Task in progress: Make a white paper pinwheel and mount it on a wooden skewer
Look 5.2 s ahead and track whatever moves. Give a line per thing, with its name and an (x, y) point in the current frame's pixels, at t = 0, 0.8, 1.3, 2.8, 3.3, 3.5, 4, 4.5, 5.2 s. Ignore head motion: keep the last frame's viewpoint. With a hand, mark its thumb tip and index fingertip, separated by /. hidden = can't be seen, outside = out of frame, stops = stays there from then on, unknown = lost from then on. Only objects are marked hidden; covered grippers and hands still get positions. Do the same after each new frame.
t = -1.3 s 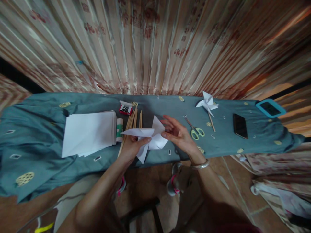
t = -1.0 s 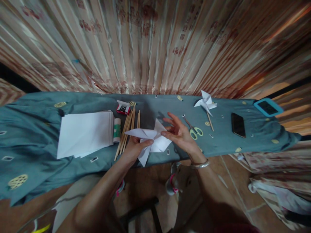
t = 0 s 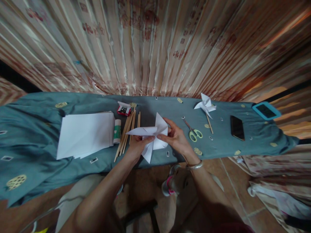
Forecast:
large white paper pinwheel: (156, 135) (151, 129) (148, 128) (155, 131) (155, 132) (154, 132) (153, 131) (155, 133) (159, 137)
left hand: (158, 137)/(153, 133) (153, 129)/(149, 128) (149, 126)/(147, 126) (155, 131)/(154, 135) (156, 132)/(154, 132) (156, 132)/(153, 132) (155, 132)/(152, 132) (155, 133)/(154, 131) (159, 138)/(158, 138)
right hand: (157, 137)/(159, 118) (161, 125)/(161, 117) (159, 140)/(154, 137) (157, 134)/(157, 136) (157, 135)/(156, 138) (157, 135)/(156, 138) (155, 135)/(155, 138) (163, 133)/(158, 130) (164, 140)/(162, 143)

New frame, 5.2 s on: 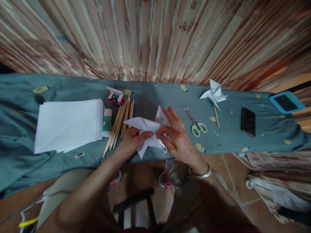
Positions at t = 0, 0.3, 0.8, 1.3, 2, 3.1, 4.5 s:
large white paper pinwheel: (154, 132) (153, 133) (154, 133) (153, 131) (152, 133) (153, 134) (148, 129)
right hand: (160, 136)/(157, 138) (159, 138)/(156, 139) (159, 137)/(157, 139) (161, 136)/(158, 137) (155, 135)/(154, 137) (155, 136)/(157, 128) (149, 132)/(153, 116)

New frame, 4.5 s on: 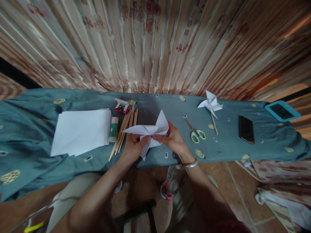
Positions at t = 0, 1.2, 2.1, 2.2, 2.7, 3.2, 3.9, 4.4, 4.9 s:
large white paper pinwheel: (151, 135) (149, 131) (156, 131) (156, 131) (157, 132) (156, 133) (127, 123) (67, 116) (56, 116)
left hand: (152, 137)/(153, 137) (149, 134)/(148, 134) (158, 133)/(155, 132) (159, 133)/(156, 132) (158, 134)/(157, 133) (156, 136)/(156, 133) (131, 130)/(128, 130) (67, 120)/(61, 117) (58, 119)/(54, 119)
right hand: (152, 137)/(155, 123) (149, 132)/(152, 123) (157, 131)/(158, 125) (157, 131)/(158, 125) (158, 132)/(159, 126) (156, 134)/(158, 127) (151, 131)/(155, 116) (136, 131)/(137, 130) (123, 110)/(120, 111)

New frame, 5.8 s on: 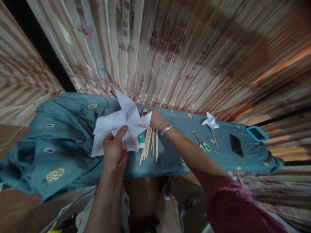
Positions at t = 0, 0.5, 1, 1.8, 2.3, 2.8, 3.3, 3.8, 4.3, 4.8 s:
large white paper pinwheel: (126, 124) (128, 124) (127, 121) (130, 121) (132, 121) (131, 122) (130, 122) (125, 122) (120, 122) (120, 122)
left hand: (129, 126)/(123, 125) (132, 126)/(126, 124) (130, 123)/(124, 122) (133, 123)/(126, 123) (134, 124)/(128, 123) (134, 124)/(128, 124) (132, 124)/(125, 126) (128, 125)/(121, 125) (122, 125)/(116, 125) (122, 125)/(116, 127)

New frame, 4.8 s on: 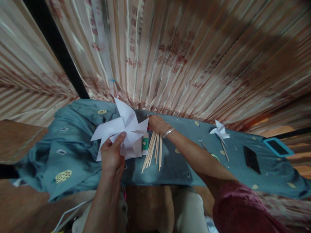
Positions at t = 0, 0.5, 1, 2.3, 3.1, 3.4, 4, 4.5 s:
large white paper pinwheel: (125, 129) (125, 128) (129, 128) (152, 133) (159, 133) (164, 133) (167, 135) (171, 139)
small metal pin: hidden hidden (161, 133) (171, 151) (189, 148) (190, 149) (187, 149) (184, 151)
left hand: (127, 132)/(121, 133) (127, 132)/(121, 133) (131, 132)/(125, 132) (154, 135)/(148, 133) (160, 135)/(156, 133) (165, 136)/(160, 134) (170, 137)/(163, 136) (174, 141)/(169, 141)
right hand: (148, 124)/(147, 124) (150, 123)/(149, 124) (160, 134)/(157, 139) (172, 153)/(170, 152) (192, 150)/(189, 146) (193, 150)/(190, 146) (190, 150)/(187, 147) (187, 153)/(185, 150)

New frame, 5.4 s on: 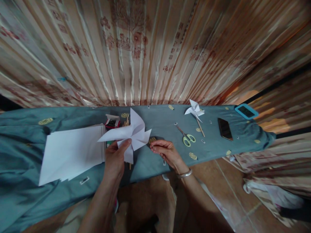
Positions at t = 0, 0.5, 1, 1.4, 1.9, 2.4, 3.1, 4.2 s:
large white paper pinwheel: (132, 137) (129, 137) (127, 138) (126, 138) (127, 138) (129, 139) (135, 141) (145, 141)
left hand: (133, 139)/(128, 138) (131, 139)/(125, 139) (128, 141)/(123, 139) (127, 141)/(122, 140) (127, 141)/(123, 140) (129, 142)/(125, 140) (135, 143)/(132, 142) (145, 144)/(144, 141)

